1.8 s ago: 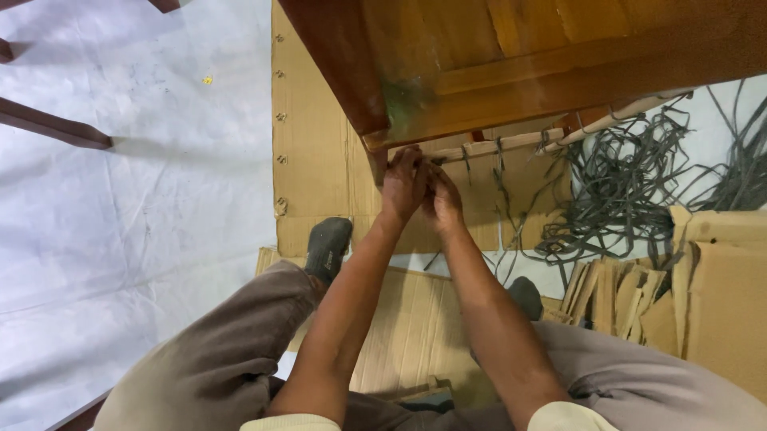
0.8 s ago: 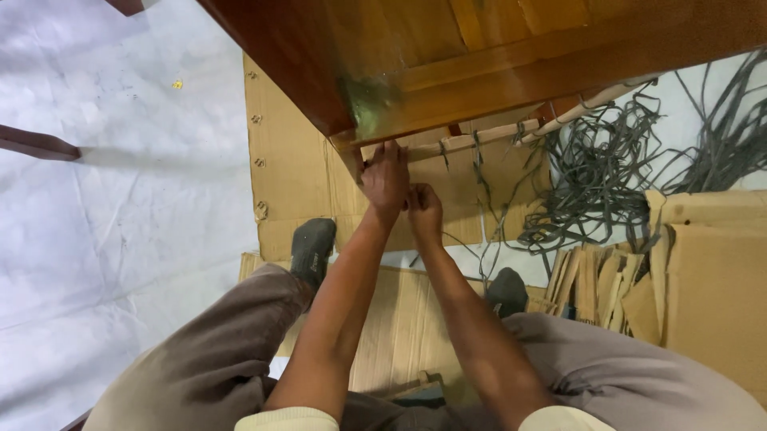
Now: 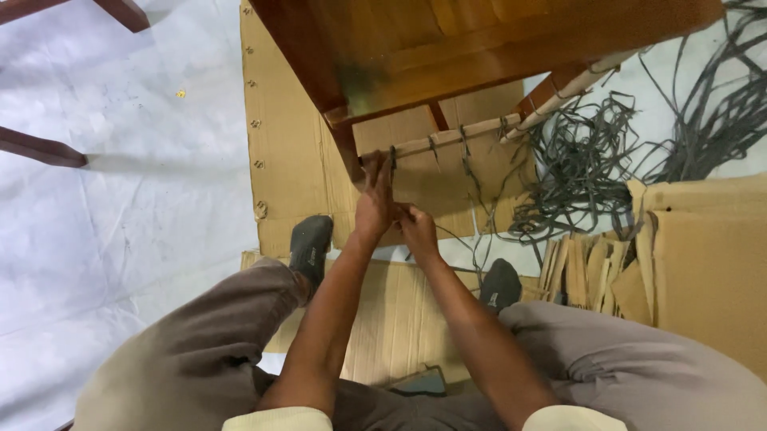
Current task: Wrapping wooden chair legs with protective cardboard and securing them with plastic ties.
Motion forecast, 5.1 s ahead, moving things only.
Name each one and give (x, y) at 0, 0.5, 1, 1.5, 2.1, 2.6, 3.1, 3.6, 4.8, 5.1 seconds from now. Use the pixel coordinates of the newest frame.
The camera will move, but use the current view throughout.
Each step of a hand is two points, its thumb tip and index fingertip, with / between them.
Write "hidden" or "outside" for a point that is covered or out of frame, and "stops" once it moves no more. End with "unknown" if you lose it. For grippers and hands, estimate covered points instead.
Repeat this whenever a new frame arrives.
curled brown cardboard strip: hidden hidden hidden hidden hidden (567, 274) (571, 293) (575, 270) (399, 180) (346, 175)
dark plastic tie: (446, 231) (446, 231) (440, 233) (435, 246) (471, 242) (562, 266) (577, 286) (598, 264) (396, 191) (349, 181)
left hand: (395, 200)/(386, 156) (397, 234)/(403, 228) (402, 244)/(407, 240) (407, 220)/(407, 211) (410, 223)/(407, 207) (465, 240)/(468, 232) (491, 257)/(494, 253) (486, 257)/(489, 254) (373, 182)/(374, 165) (318, 164)/(319, 155)
right hand: (395, 209)/(389, 208) (470, 231)/(472, 227) (453, 254)/(451, 245) (432, 222)/(427, 219) (459, 225)/(467, 221) (561, 258)/(563, 257) (571, 284)/(578, 285) (593, 263)/(596, 267) (427, 187)/(421, 170) (365, 187)/(367, 160)

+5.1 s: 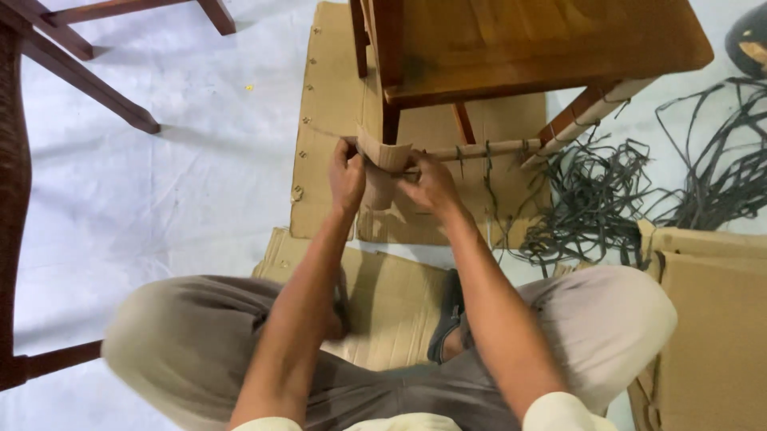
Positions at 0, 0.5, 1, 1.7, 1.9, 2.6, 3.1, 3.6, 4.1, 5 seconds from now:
curled brown cardboard strip: (381, 168) (379, 154) (383, 146) (379, 144) (379, 140) (380, 135) stops
dark plastic tie: (383, 170) (379, 155) (386, 153) (392, 149) (394, 145) (421, 145) (435, 146) hidden hidden (362, 107)
left hand: (358, 155)/(360, 147) (364, 151)/(359, 132) (363, 133)/(370, 115) (390, 140)/(376, 97) (391, 139)/(368, 92) (407, 135)/(365, 93) (406, 128)/(384, 112) (404, 127)/(387, 110) (391, 120)/(387, 104) (367, 138)/(373, 103)
right hand: (396, 180)/(402, 157) (393, 163)/(407, 158) (386, 155)/(392, 138) (401, 163)/(402, 150) (398, 156)/(395, 135) (441, 145)/(443, 155) (466, 150)/(476, 148) (413, 139)/(413, 134) (365, 140)/(380, 125) (372, 140)/(379, 128)

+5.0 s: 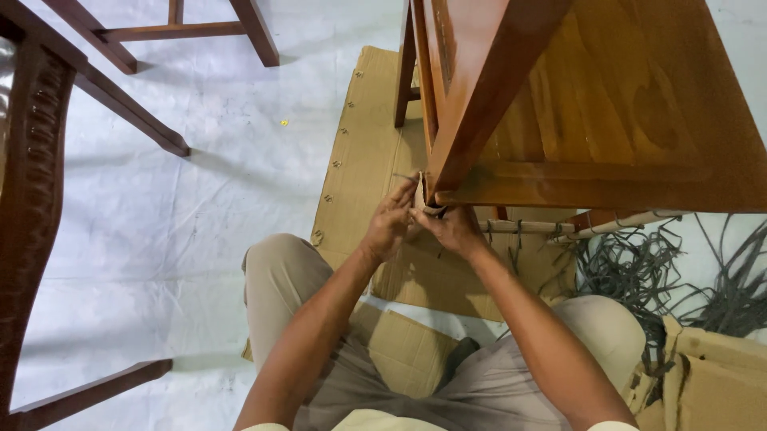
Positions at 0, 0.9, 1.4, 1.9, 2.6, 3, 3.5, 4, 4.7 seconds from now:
dark plastic tie: (407, 178) (392, 202) (404, 222) (409, 224) (421, 209) (422, 216) (421, 208) stops
left hand: (410, 211)/(417, 173) (411, 204)/(413, 206) (414, 216)/(416, 212) (416, 224)/(419, 223) (419, 227)/(416, 217) (412, 228)/(410, 223) (416, 212)/(415, 210) (418, 210)/(422, 215) (413, 220)/(420, 208)
right hand: (414, 214)/(422, 201) (429, 211)/(444, 198) (422, 229)/(422, 228) (414, 256)/(411, 252) (426, 208)/(423, 215) (428, 217)/(424, 217) (425, 222)/(427, 217) (427, 223)/(429, 219) (430, 217)/(432, 213)

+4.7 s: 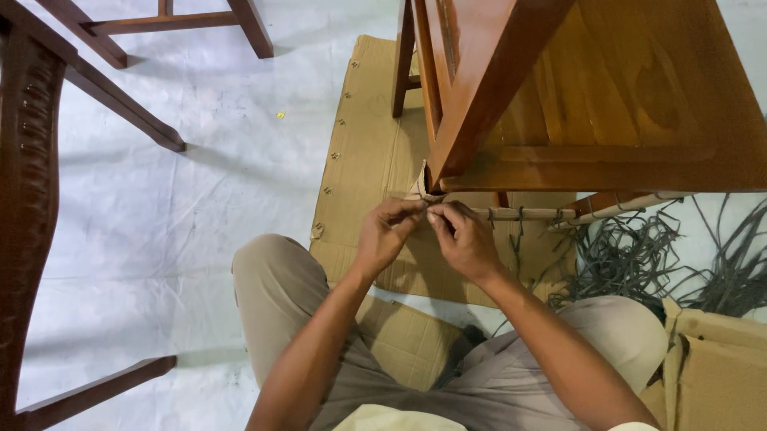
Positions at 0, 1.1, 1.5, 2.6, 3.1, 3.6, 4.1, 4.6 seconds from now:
left hand: (414, 219)/(420, 206) (401, 193)/(402, 202) (399, 184)/(402, 192) (420, 202)/(418, 207) (421, 211)/(426, 197) (420, 215)/(422, 200) (421, 210)/(420, 199) (413, 202)/(416, 195)
right hand: (431, 216)/(433, 211) (454, 213)/(452, 206) (454, 213)/(450, 204) (429, 214)/(425, 202) (435, 211)/(437, 204) (437, 207)/(445, 204) (436, 214)/(434, 202) (437, 213)/(430, 208)

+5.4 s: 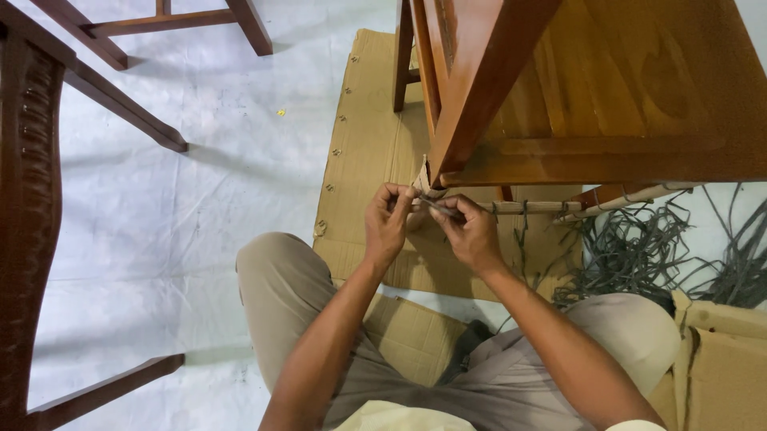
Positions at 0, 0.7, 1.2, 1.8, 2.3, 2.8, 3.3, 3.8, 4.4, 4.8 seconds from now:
dark plastic tie: hidden hidden hidden (520, 311) (514, 304) (504, 296) (487, 290) (477, 277) (475, 241) (455, 212)
left hand: (408, 190)/(412, 194) (399, 185)/(401, 189) (426, 220)/(429, 229) (505, 287)/(502, 281) (501, 292)/(496, 283) (495, 282)/(487, 282) (484, 273)/(478, 274) (470, 262)/(465, 266) (448, 228)/(445, 217) (434, 213)/(425, 208)
right hand: (434, 213)/(437, 210) (439, 221)/(445, 218) (464, 238)/(463, 231) (525, 285)/(524, 279) (514, 300)/(513, 294) (504, 294)/(502, 285) (488, 296)/(490, 291) (478, 281)/(480, 284) (503, 229)/(500, 230) (481, 194)/(482, 201)

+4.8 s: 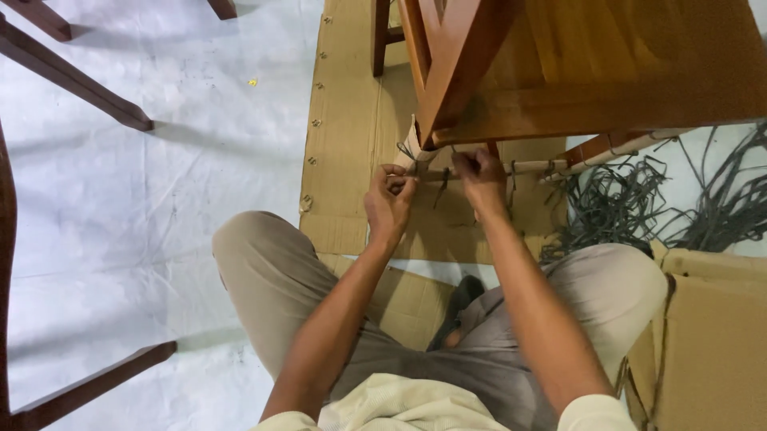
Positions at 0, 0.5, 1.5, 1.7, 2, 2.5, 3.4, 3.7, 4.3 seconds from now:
dark plastic tie: (431, 175) (421, 160) (381, 128) (373, 125) (371, 152) (387, 189) (404, 199) stops
left hand: (411, 178)/(401, 173) (406, 169)/(391, 148) (388, 144)/(390, 136) (388, 135)/(397, 133) (384, 151)/(390, 150) (394, 187)/(395, 185) (404, 201)/(403, 203) stops
right hand: (457, 156)/(460, 163) (427, 165)/(431, 146) (403, 168)/(409, 143) (403, 171)/(409, 148) (404, 168)/(418, 149) (412, 182)/(431, 172) (448, 197)/(447, 206) (410, 209)/(412, 205) (409, 192)/(414, 186)

